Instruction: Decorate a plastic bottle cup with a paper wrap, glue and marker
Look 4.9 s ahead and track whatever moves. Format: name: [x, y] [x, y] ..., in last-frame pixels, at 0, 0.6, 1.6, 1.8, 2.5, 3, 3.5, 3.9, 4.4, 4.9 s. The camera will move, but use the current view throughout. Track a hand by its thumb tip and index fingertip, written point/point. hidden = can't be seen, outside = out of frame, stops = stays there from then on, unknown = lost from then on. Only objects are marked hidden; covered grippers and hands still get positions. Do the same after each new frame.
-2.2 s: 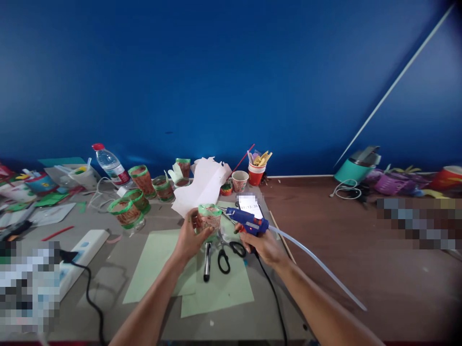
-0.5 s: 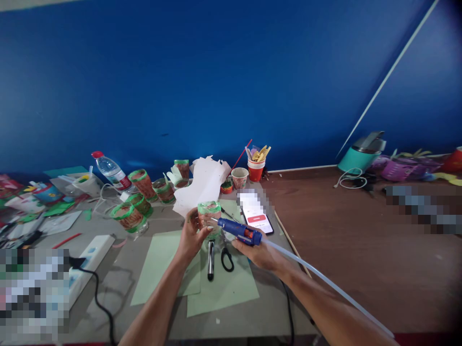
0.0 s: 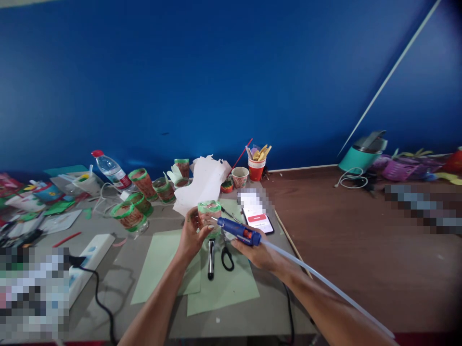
blue hot glue gun: [240, 232] [239, 232] [241, 231] [240, 232] [240, 231] [248, 220] [258, 204] [270, 202] [281, 214] [280, 222]
right hand: [232, 243]/[239, 243] [233, 242]/[239, 244] [234, 242]/[243, 244] [234, 242]/[242, 244] [235, 241]/[242, 244] [240, 228]/[241, 226] [260, 216]/[262, 202] [270, 211]/[275, 203] [283, 222]/[288, 214] [274, 223]/[271, 216]

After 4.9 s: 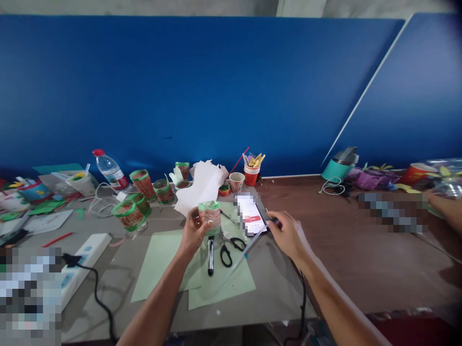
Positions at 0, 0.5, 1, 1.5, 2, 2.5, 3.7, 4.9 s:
left hand: [210, 220]/[201, 209] [210, 222]/[202, 209] [215, 225]/[208, 210] [216, 226]/[209, 210] [217, 227]/[208, 210] [218, 229]/[210, 211] [222, 230]/[211, 212] [217, 226]/[209, 210]
right hand: [269, 222]/[266, 216] [220, 224]/[214, 224] [221, 224]/[218, 228] [221, 229]/[220, 230] [224, 223]/[223, 227] [225, 222]/[223, 228] [226, 223]/[227, 229] [228, 223]/[216, 220]

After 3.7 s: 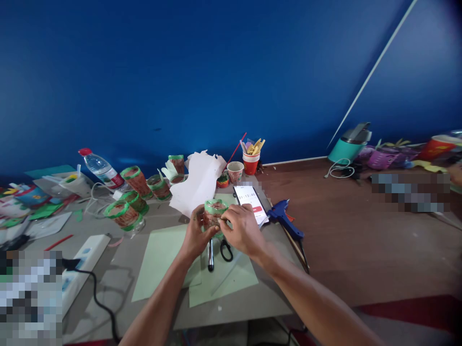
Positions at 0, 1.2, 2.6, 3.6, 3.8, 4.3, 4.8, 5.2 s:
plastic bottle cup with brown and green wrap: [214, 212] [208, 212] [193, 207] [216, 199] stops
black-handled scissors: [226, 248] [226, 248] [226, 248] [226, 248] [226, 248] [226, 248] [230, 232] [230, 227]
black and silver marker: [211, 253] [211, 253] [211, 253] [211, 253] [211, 253] [211, 253] [214, 244] [206, 243]
left hand: [219, 226]/[207, 207] [213, 222]/[205, 205] [197, 211]/[183, 201] [204, 216]/[188, 200] [205, 217]/[197, 205] [203, 220]/[201, 211] [211, 224]/[207, 213] [209, 232]/[209, 213]
right hand: [223, 218]/[225, 225] [224, 218]/[212, 216] [223, 227]/[224, 218] [222, 225]/[222, 213] [221, 226]/[222, 219] [225, 244]/[230, 235] [231, 235]/[231, 232] [232, 230]/[230, 230]

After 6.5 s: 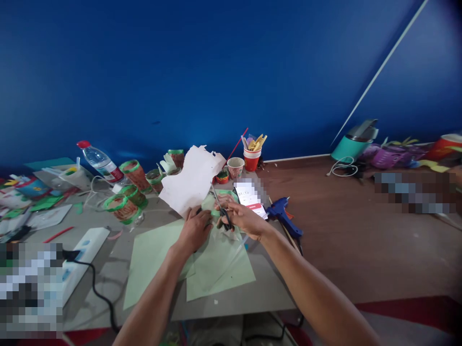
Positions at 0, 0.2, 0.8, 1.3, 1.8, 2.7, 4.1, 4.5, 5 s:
black and silver marker: [197, 229] hidden hidden hidden hidden hidden [198, 238] stops
small triangular white paper scrap: hidden hidden hidden hidden hidden hidden [201, 208] [203, 205] [209, 213]
left hand: [209, 224]/[214, 220] [209, 225]/[211, 222] [211, 227]/[213, 223] [209, 227]/[211, 222] [210, 226]/[211, 221] [213, 229]/[214, 220] [200, 208]/[198, 207] [203, 210]/[199, 206] [207, 211]/[209, 210]
right hand: [219, 220]/[216, 210] [222, 213]/[218, 202] [221, 212]/[220, 203] [220, 214]/[218, 205] [219, 214]/[218, 204] [221, 213]/[218, 203] [214, 226]/[210, 210] [214, 227]/[209, 210] [217, 220]/[216, 205]

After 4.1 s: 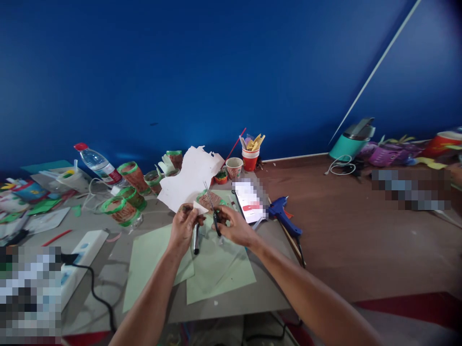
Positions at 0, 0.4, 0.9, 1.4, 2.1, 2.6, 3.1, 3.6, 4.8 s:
black-handled scissors: [215, 214] [215, 215] [218, 212] [219, 211] [213, 219] [210, 223] [226, 205] [230, 202] [230, 203]
small triangular white paper scrap: [200, 209] [202, 206] [208, 214] [209, 215] [196, 206] [197, 205] [200, 205] hidden hidden
left hand: [199, 209]/[197, 208] [202, 211]/[198, 207] [206, 212]/[208, 211] [202, 212]/[206, 211] [200, 211]/[198, 214] [201, 211]/[200, 216] [198, 209]/[198, 211] [207, 220]/[210, 220] [219, 228]/[223, 220]
right hand: [213, 227]/[209, 211] [213, 227]/[208, 211] [216, 221]/[215, 206] [217, 220]/[217, 205] [210, 232]/[209, 218] [208, 236]/[206, 222] [220, 213]/[221, 203] [223, 207]/[225, 199] [221, 208]/[225, 199]

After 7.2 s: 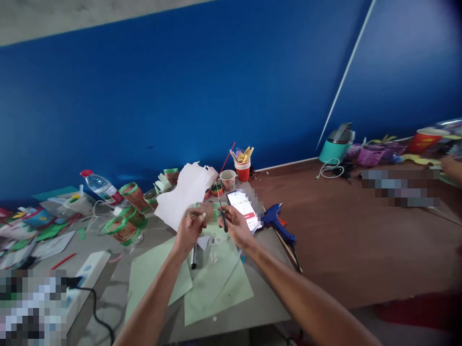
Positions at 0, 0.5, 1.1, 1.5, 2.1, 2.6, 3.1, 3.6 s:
black-handled scissors: [222, 213] [212, 229] [212, 231] [211, 233] stops
left hand: [203, 217]/[202, 216] [196, 218]/[194, 217] [194, 220]/[194, 219] [195, 221]/[194, 220] [198, 223]/[198, 224] [200, 225]/[200, 227] [198, 224]/[197, 225] [197, 223]/[196, 225]
right hand: [215, 220]/[218, 210] [210, 240]/[207, 227] [211, 240]/[207, 228] [210, 241]/[206, 229] [210, 243]/[205, 232] stops

